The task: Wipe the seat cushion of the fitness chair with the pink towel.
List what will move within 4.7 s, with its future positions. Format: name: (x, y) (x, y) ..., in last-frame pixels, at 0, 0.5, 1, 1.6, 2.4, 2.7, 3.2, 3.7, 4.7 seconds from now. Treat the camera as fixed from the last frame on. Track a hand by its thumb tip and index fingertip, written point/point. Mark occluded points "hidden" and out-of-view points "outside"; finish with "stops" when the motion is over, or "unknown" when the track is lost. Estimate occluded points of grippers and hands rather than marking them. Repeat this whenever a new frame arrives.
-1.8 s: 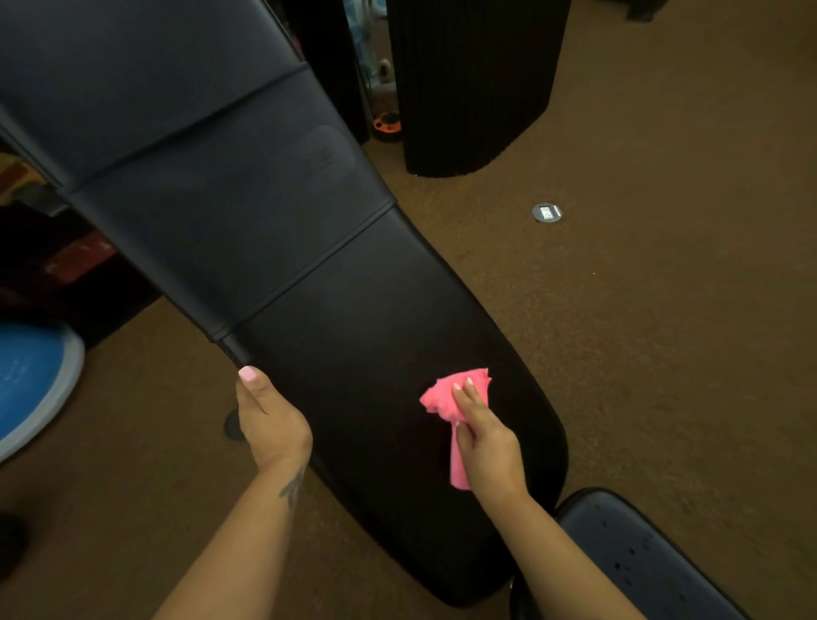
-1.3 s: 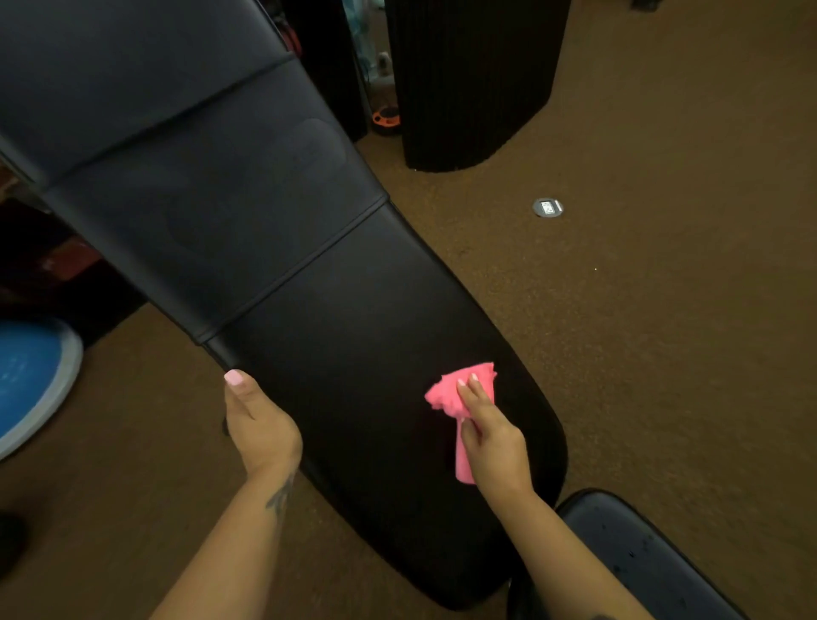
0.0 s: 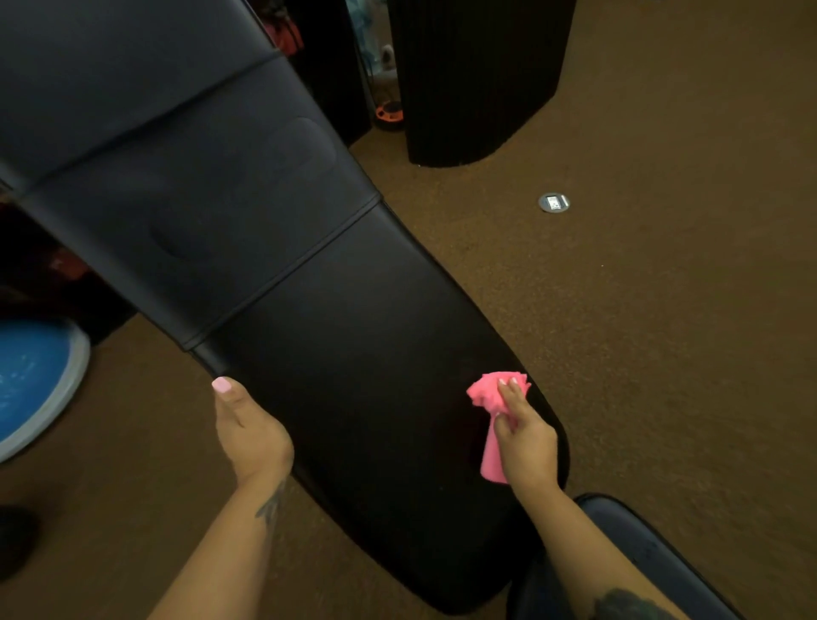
pink towel: (495, 409) (492, 403) (484, 388) (491, 397) (513, 400) (498, 397) (509, 395) (523, 410) (542, 446)
left hand: (212, 378)/(228, 375) (215, 380)/(262, 384) (212, 380)/(245, 377) (210, 379)/(232, 379) (209, 377)/(223, 383) (208, 377)/(227, 387) (216, 381)/(225, 377) (218, 375)/(229, 369) (214, 373)/(235, 361)
right hand: (501, 412)/(509, 376) (498, 411)/(502, 373) (487, 405)/(488, 363) (494, 415)/(497, 372) (518, 404)/(526, 371) (500, 411)/(507, 371) (510, 400)/(519, 368) (526, 412)/(537, 382) (549, 439)/(556, 412)

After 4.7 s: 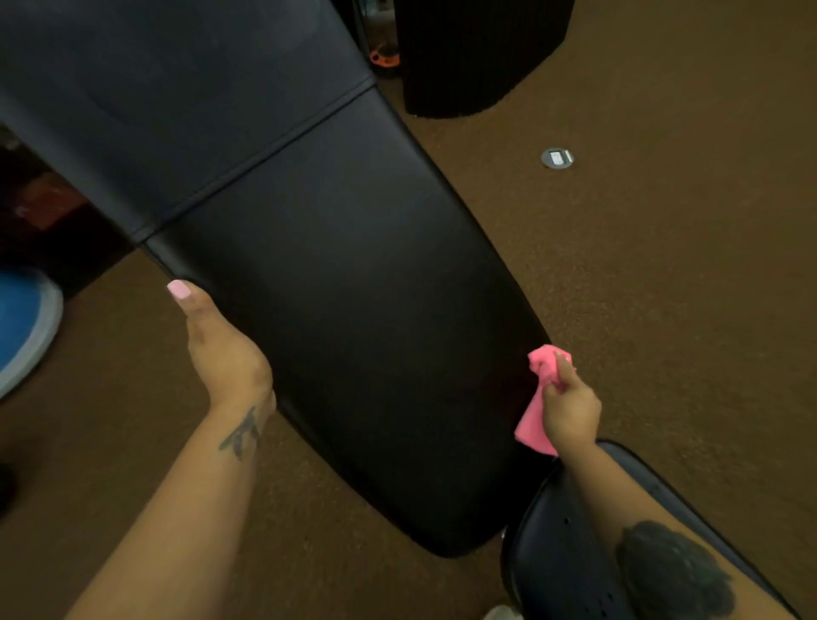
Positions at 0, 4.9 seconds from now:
pink towel: (543, 390) (505, 421)
right hand: (552, 382)/(560, 355) (509, 433)/(507, 396)

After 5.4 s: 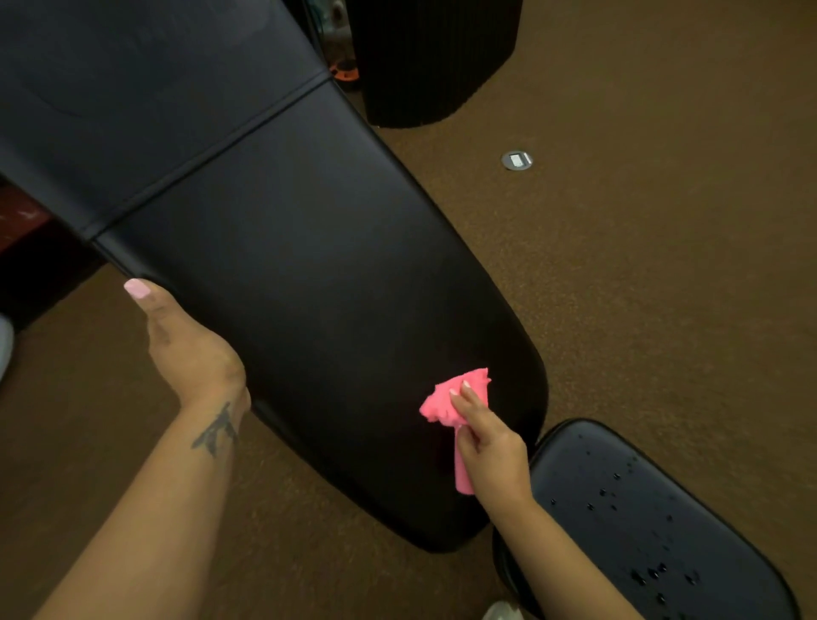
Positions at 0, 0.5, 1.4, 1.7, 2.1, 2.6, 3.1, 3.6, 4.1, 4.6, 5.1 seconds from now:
pink towel: (454, 412) (438, 419) (425, 417) (428, 444) (407, 432) (400, 436) (388, 442) (388, 456) (407, 484) (410, 498) (404, 518)
right hand: (461, 428)/(453, 389) (445, 437)/(439, 397) (426, 422)/(433, 385) (429, 463)/(424, 423) (406, 452)/(403, 410) (399, 453)/(399, 411) (388, 461)/(387, 417) (387, 470)/(388, 425) (409, 497)/(412, 453) (411, 517)/(411, 473) (406, 542)/(402, 497)

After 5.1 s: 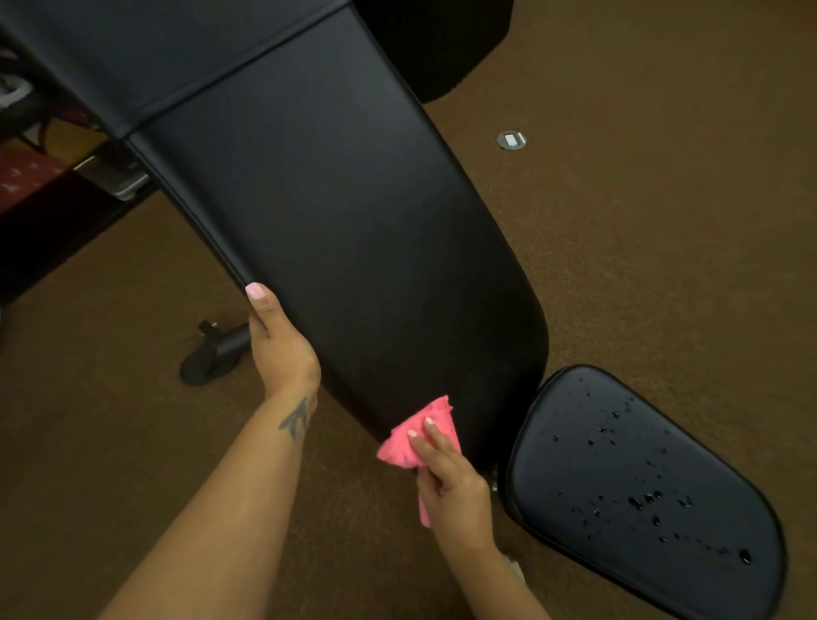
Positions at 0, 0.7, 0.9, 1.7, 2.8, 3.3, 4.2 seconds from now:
pink towel: (416, 446) (437, 445) (417, 428) (434, 464) (440, 452) (455, 446) (464, 468)
right hand: (418, 470)/(415, 425) (437, 455)/(439, 416) (413, 444)/(419, 401) (432, 483)/(431, 445) (436, 460)/(449, 426) (452, 445)/(468, 414) (461, 474)/(469, 439)

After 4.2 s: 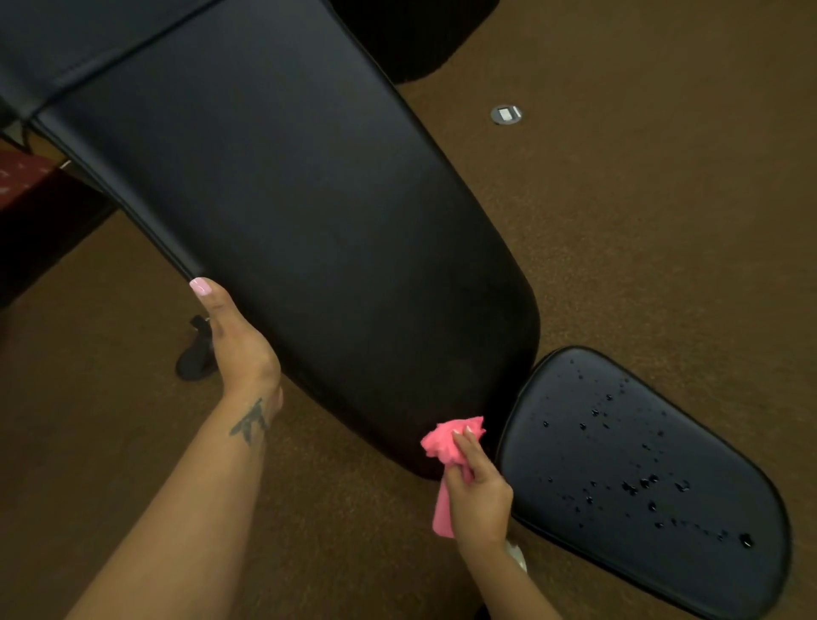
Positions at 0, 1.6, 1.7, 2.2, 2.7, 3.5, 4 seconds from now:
pink towel: (448, 458) (441, 402) (451, 410) (446, 395) (449, 387) (478, 393) (478, 395)
left hand: (196, 282)/(223, 282) (194, 286)/(215, 294) (194, 288)/(213, 295) (191, 278)/(209, 294) (194, 289)/(199, 294) (210, 296)/(204, 294) (203, 295)/(196, 298)
right hand: (446, 464)/(452, 428) (442, 410)/(450, 372) (454, 417)/(462, 381) (448, 406)/(452, 369) (449, 394)/(456, 357) (482, 390)/(490, 363) (485, 390)/(491, 363)

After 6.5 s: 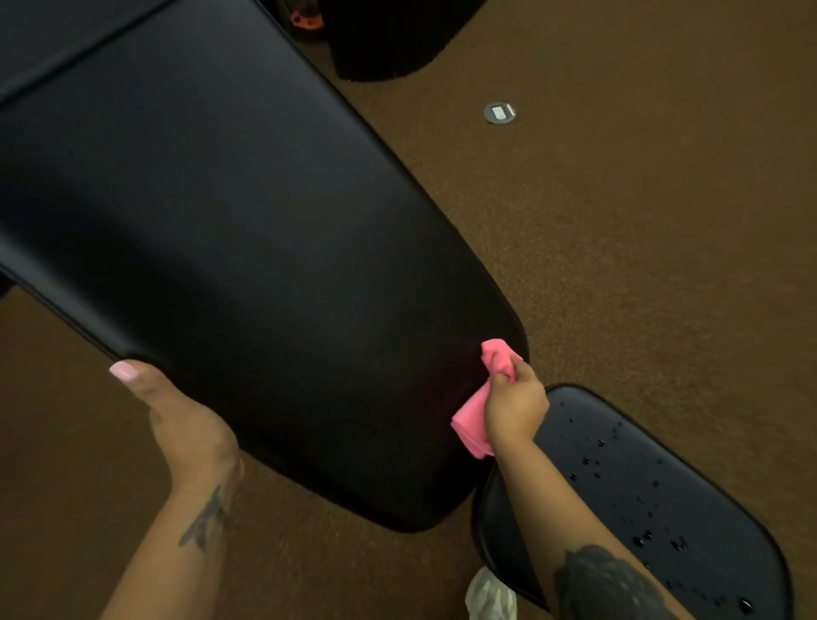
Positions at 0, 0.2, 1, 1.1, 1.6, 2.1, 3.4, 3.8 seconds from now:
pink towel: (486, 396) (489, 395) (487, 384) (479, 379) (475, 361) (478, 370) (503, 362) (496, 343)
right hand: (505, 370)/(512, 354) (505, 374)/(516, 354) (505, 360)/(513, 342) (496, 360)/(505, 337) (486, 347)/(495, 321) (487, 356)/(497, 328) (520, 342)/(527, 325) (507, 328)/(514, 304)

